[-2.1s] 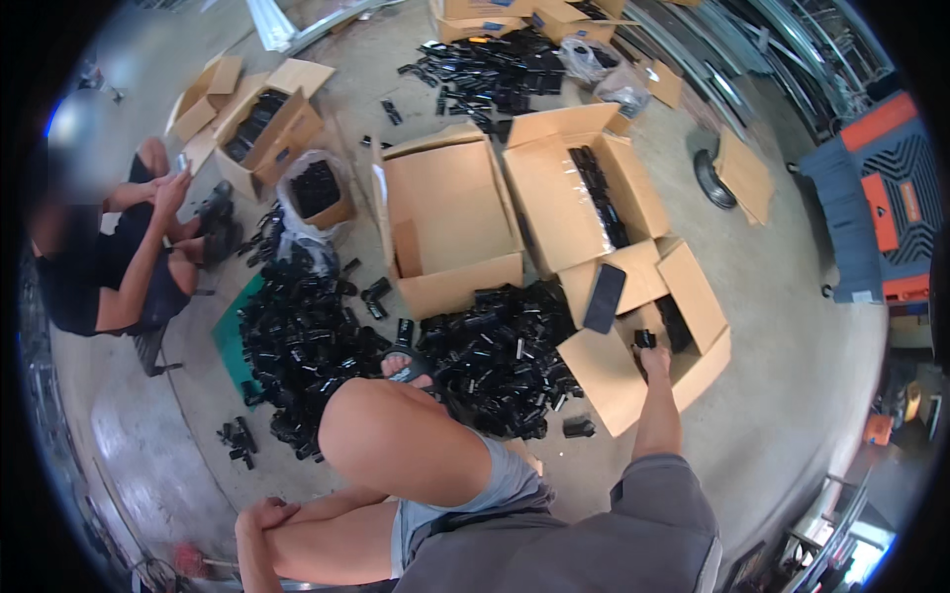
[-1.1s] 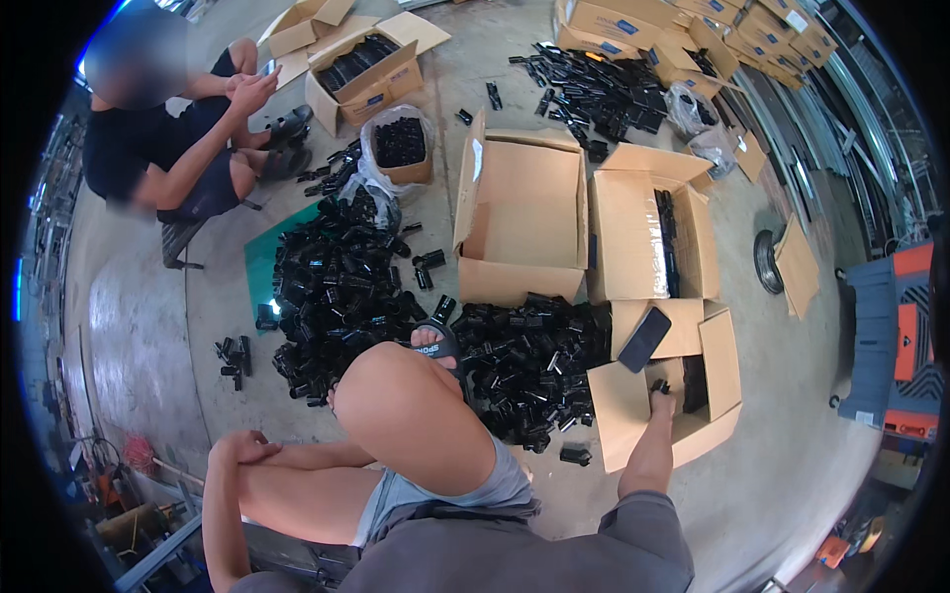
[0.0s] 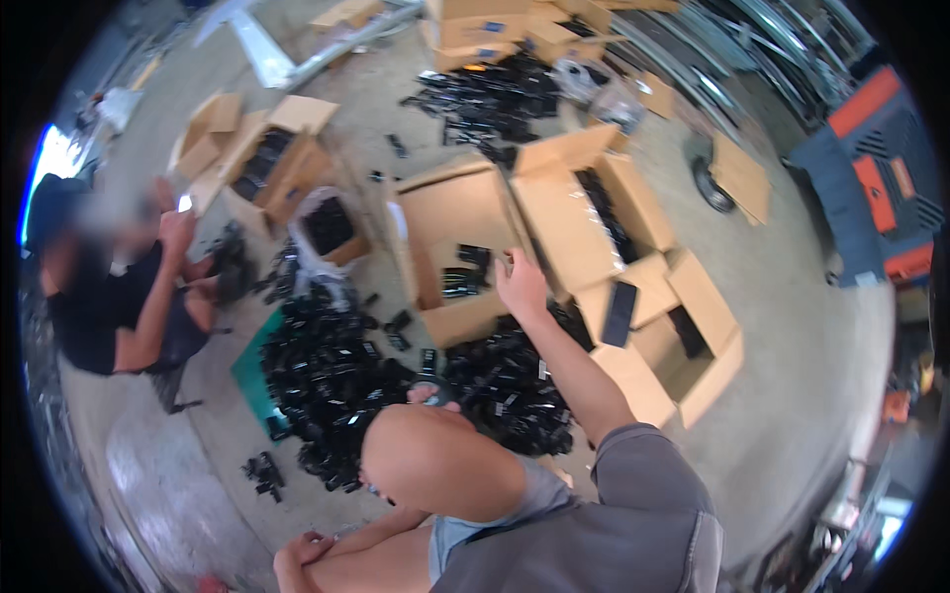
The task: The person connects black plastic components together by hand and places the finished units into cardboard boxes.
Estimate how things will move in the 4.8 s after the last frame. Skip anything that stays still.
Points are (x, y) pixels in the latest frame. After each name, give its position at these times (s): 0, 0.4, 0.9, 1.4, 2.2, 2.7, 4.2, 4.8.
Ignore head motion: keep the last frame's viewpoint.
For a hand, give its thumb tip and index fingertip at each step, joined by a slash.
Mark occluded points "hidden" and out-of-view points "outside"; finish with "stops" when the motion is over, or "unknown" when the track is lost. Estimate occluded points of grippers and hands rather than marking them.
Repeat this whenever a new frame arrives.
stack of black connector halves: hidden hidden (692, 332) (682, 322) (668, 345) (654, 349) (693, 343) (470, 256)
left hand: (333, 540)/(320, 541) (323, 532)/(313, 535) (321, 539)/(311, 545) (316, 554)/(302, 559) (317, 554)/(300, 558) (322, 549)/(309, 552) (330, 548)/(312, 548) (332, 538)/(319, 537)
right hand: (499, 261)/(511, 255) (678, 337)/(680, 334) (704, 327)/(721, 313) (673, 348)/(704, 313) (651, 356)/(686, 331) (631, 362)/(675, 337) (712, 345)/(698, 321) (460, 287)/(471, 232)

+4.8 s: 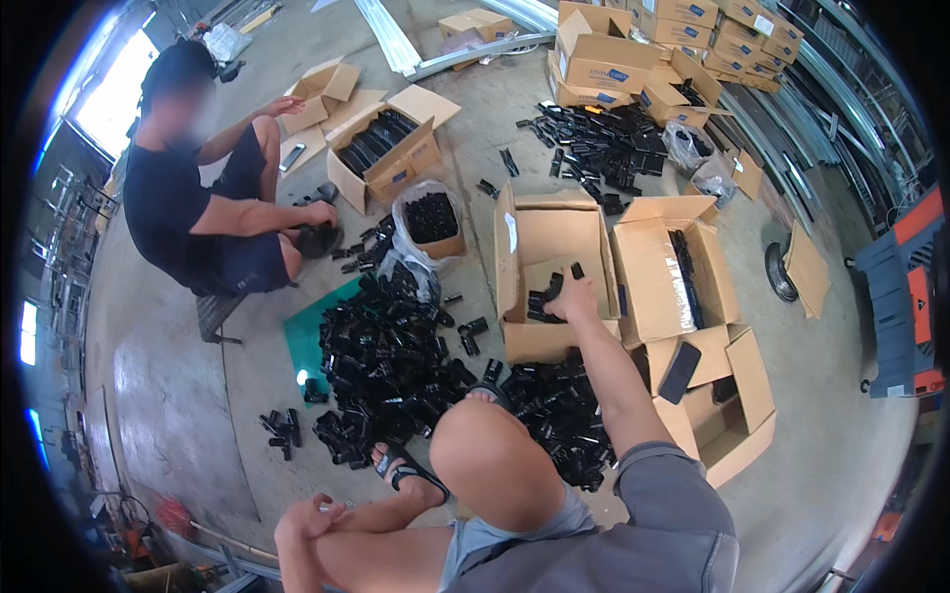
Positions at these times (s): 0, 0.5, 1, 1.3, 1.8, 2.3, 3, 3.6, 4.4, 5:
stack of black connector halves: (723, 390) (723, 390) (723, 390) (741, 367) (723, 387) (724, 388) (718, 392) (705, 404) (711, 414) (671, 369)
left hand: (344, 508)/(327, 502) (337, 503)/(323, 498) (329, 508)/(313, 503) (329, 519)/(312, 515) (315, 521)/(298, 518) (317, 517)/(297, 514) (318, 521)/(300, 515) (323, 513)/(304, 504) (324, 517)/(305, 504) (337, 515)/(316, 510)
right hand: (546, 312)/(568, 265) (642, 351)/(652, 342) (723, 395)/(737, 389) (736, 386)/(757, 368) (706, 409)/(727, 391) (706, 406)/(721, 388) (702, 415)/(726, 388) (684, 430)/(721, 400) (703, 407)/(712, 410) (687, 369)/(661, 346)

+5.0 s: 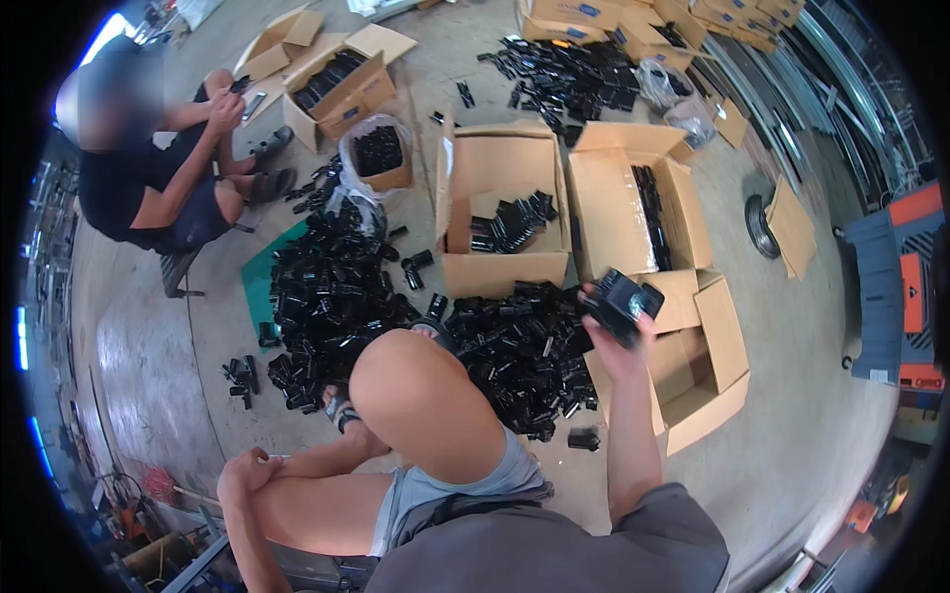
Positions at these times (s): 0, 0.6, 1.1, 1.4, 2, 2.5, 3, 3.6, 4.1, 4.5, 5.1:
stack of black connector halves: (620, 307) (545, 212) (543, 210) (543, 210) hidden hidden hidden hidden hidden hidden hidden
black pipe connector: hidden hidden hidden hidden hidden (546, 207) (320, 209) (191, 319) (213, 296) (215, 293) (221, 297)
left hand: (280, 459)/(264, 455) (286, 436)/(277, 420) (299, 416)/(294, 392) (302, 422)/(295, 390) (298, 425)/(291, 388) (374, 439)/(377, 408) (224, 329)/(255, 306) (180, 321)/(185, 300) (210, 313)/(210, 284) (218, 303)/(224, 280) (236, 322)/(217, 279)
right hand: (643, 310)/(616, 283) (525, 237)/(570, 213) (538, 232)/(549, 226) (541, 234)/(557, 228) (523, 229)/(541, 209) (541, 220)/(554, 225) (324, 223)/(329, 204) (210, 331)/(196, 318) (221, 273)/(213, 257) (230, 309)/(212, 293) (230, 316)/(212, 276)

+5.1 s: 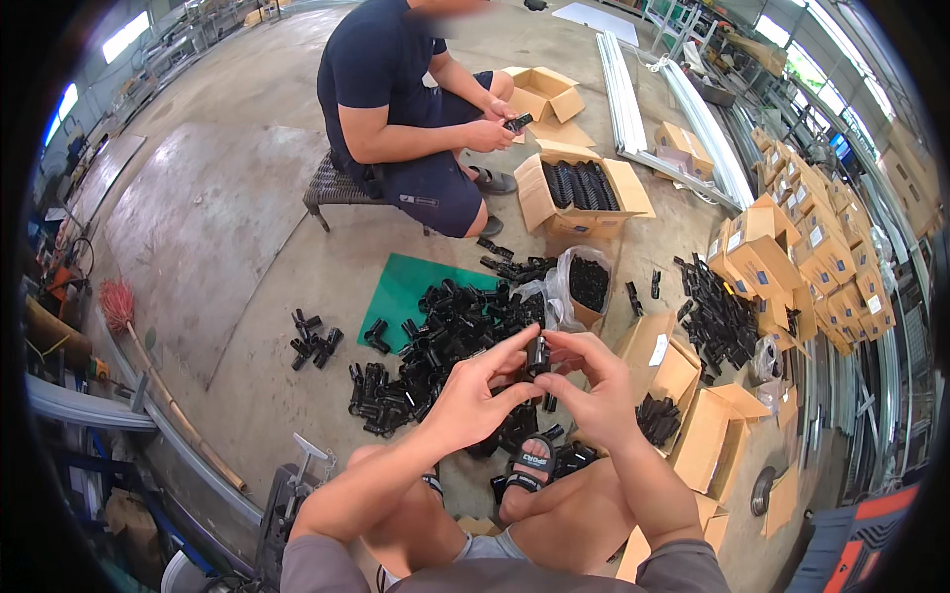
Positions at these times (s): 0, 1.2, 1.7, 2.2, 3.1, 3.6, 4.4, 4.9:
black pipe connector: (537, 356) (486, 369) (466, 352) (467, 365) (491, 378) (483, 371) (495, 370) (480, 364)
plastic-lined box of black bolts: (586, 286) (586, 286) (586, 286) (583, 283) (588, 319) stops
left hand: (535, 387)/(539, 334) (486, 364)/(476, 331) (475, 367)/(456, 326) (473, 384)/(464, 343) (492, 402)/(499, 359) (484, 392)/(497, 346) (488, 393)/(489, 340) (480, 384)/(462, 364)
right hand: (541, 382)/(548, 334) (623, 296)/(617, 294) (590, 315)/(591, 313) (579, 305)/(582, 302) (593, 334)/(591, 332) (587, 315)/(587, 311) (503, 381)/(496, 378) (562, 309)/(556, 301)

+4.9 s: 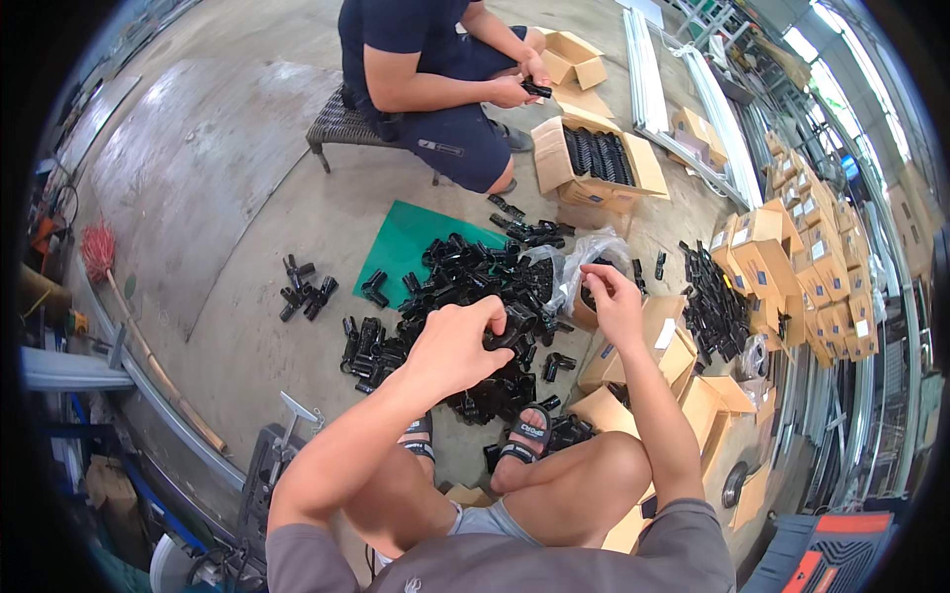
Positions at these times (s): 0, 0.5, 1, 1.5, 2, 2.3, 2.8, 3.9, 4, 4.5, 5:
black pipe connector: (508, 332) (504, 317) (501, 332) (475, 329) (508, 304) (536, 292) (555, 292) (559, 298) (561, 299) (562, 308) (553, 303)
left hand: (505, 354)/(488, 331) (499, 345)/(482, 326) (500, 358)/(485, 339) (478, 351)/(463, 333) (506, 333)/(488, 311) (534, 323)/(515, 299) (556, 330)/(532, 303) (563, 335)/(537, 309) (561, 337)/(536, 311) (563, 346)/(539, 318) (549, 346)/(523, 317)
right hand: (589, 281)/(582, 271) (548, 289)/(545, 288) (534, 291)/(532, 288) (534, 289)/(534, 284) (571, 248)/(566, 246) (558, 308)/(552, 296) (579, 317)/(578, 299) (582, 320)/(583, 303) (582, 319)/(582, 303) (579, 320)/(581, 314) (572, 332)/(579, 319)

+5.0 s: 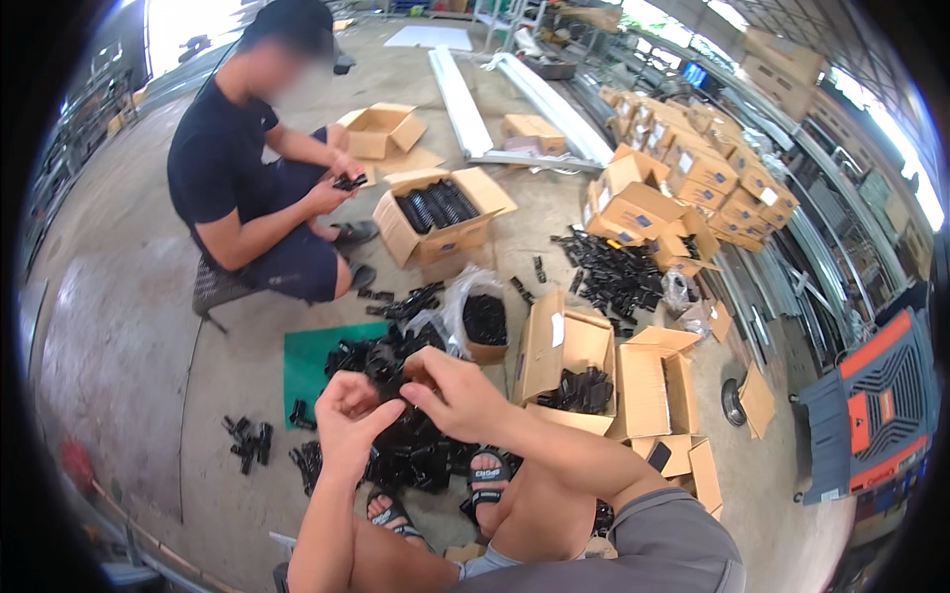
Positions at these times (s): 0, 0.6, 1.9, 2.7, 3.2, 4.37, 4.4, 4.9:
black pipe connector: hidden hidden hidden (584, 386) (574, 391) (468, 368) (464, 366) (404, 370)
left hand: (404, 406)/(372, 393) (410, 411)/(380, 396) (428, 441)/(427, 412) (419, 446)/(419, 413) (422, 443)/(420, 412) (450, 408)/(446, 357) (443, 404)/(437, 356) (421, 398)/(424, 367)
right hand: (412, 387)/(415, 374) (416, 384)/(423, 379) (581, 410)/(593, 408) (570, 396)/(576, 397) (562, 402)/(575, 403) (452, 377)/(461, 384) (446, 372)/(453, 378) (403, 369)/(402, 342)

